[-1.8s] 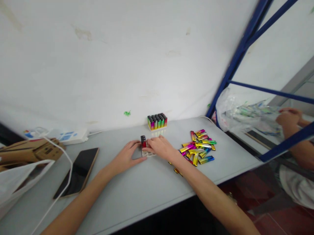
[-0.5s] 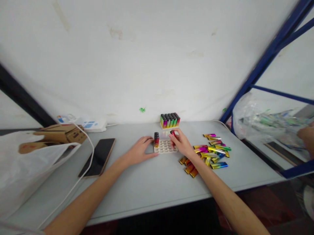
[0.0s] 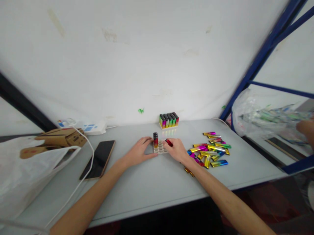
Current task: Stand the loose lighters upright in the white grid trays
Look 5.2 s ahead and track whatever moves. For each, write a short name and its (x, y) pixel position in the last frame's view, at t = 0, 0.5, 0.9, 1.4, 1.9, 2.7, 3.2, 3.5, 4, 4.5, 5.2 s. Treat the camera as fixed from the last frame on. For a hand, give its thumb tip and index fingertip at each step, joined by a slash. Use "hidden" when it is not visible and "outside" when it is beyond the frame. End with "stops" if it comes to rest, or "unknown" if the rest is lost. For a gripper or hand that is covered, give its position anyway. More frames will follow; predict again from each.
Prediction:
red and gold lighter: (169, 142) (166, 137) (161, 142) (156, 145) (156, 144) (156, 144) (156, 144) (156, 144) (156, 144) (156, 144) hidden
magenta and gold lighter: hidden hidden hidden hidden hidden (189, 131) (172, 128) (171, 135) (171, 137) (160, 145) (156, 148)
right hand: (162, 142)/(169, 149) (163, 138)/(165, 143) (159, 145)/(161, 148) (158, 145)/(163, 145) (204, 131)/(209, 131) (185, 133)/(183, 126) (168, 128)/(165, 127) (165, 133)/(169, 141) (164, 136)/(168, 142) (158, 144)/(163, 149) (163, 141)/(168, 145)

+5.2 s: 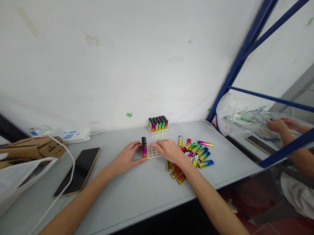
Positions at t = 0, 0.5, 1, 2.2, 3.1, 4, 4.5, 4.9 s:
silver and gold lighter: (181, 141) (176, 135) hidden (154, 145) (150, 145) stops
right hand: (152, 145)/(158, 149) (177, 138)/(175, 132) unknown

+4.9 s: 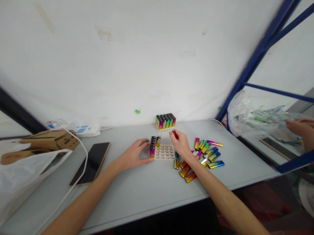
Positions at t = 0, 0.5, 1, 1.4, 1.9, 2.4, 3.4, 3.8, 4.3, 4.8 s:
red and gold lighter: (176, 135) (166, 143) (160, 143) (158, 144) stops
red and gold lighter: (197, 143) (197, 143) (197, 143) (197, 143) (187, 142) (178, 142) (176, 135) stops
right hand: (169, 133)/(174, 140) (162, 138)/(167, 144) (157, 145)/(161, 147) (160, 141)/(163, 144) (194, 138)/(195, 137) (174, 135)/(175, 134) (173, 132)/(173, 133) (173, 133)/(172, 134) stops

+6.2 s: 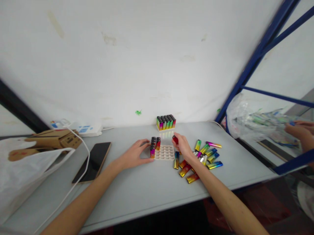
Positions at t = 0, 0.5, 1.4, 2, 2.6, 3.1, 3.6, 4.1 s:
red and gold lighter: hidden (175, 140) (161, 147) (158, 147) stops
magenta and gold lighter: hidden hidden hidden hidden (184, 152) (179, 140) (177, 139) (178, 137)

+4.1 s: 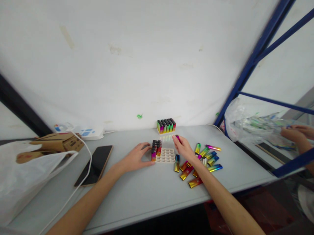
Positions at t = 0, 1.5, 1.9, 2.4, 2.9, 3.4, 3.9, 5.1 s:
magenta and gold lighter: (179, 140) (163, 153) (159, 153) (159, 153) (159, 153) (159, 153) (159, 153) hidden
blue and gold lighter: (177, 163) (177, 163) (177, 163) (177, 162) (178, 147) (180, 136) (179, 140) (161, 155)
right hand: (172, 136)/(176, 145) (160, 152)/(163, 156) (160, 152)/(164, 154) (175, 162)/(175, 154) (177, 143)/(178, 142) (177, 138)/(176, 139) (173, 138)/(180, 147) (159, 158)/(162, 157)

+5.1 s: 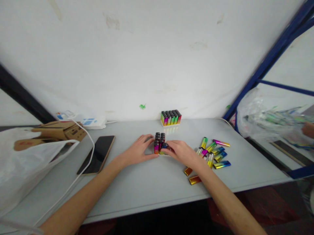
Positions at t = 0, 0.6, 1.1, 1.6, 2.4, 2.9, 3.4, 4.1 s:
green and gold lighter: (204, 143) (198, 138) (195, 136) (188, 134) (174, 131) (169, 138) stops
right hand: (162, 150)/(164, 150) (182, 132)/(185, 139) (196, 137)/(194, 132) unknown

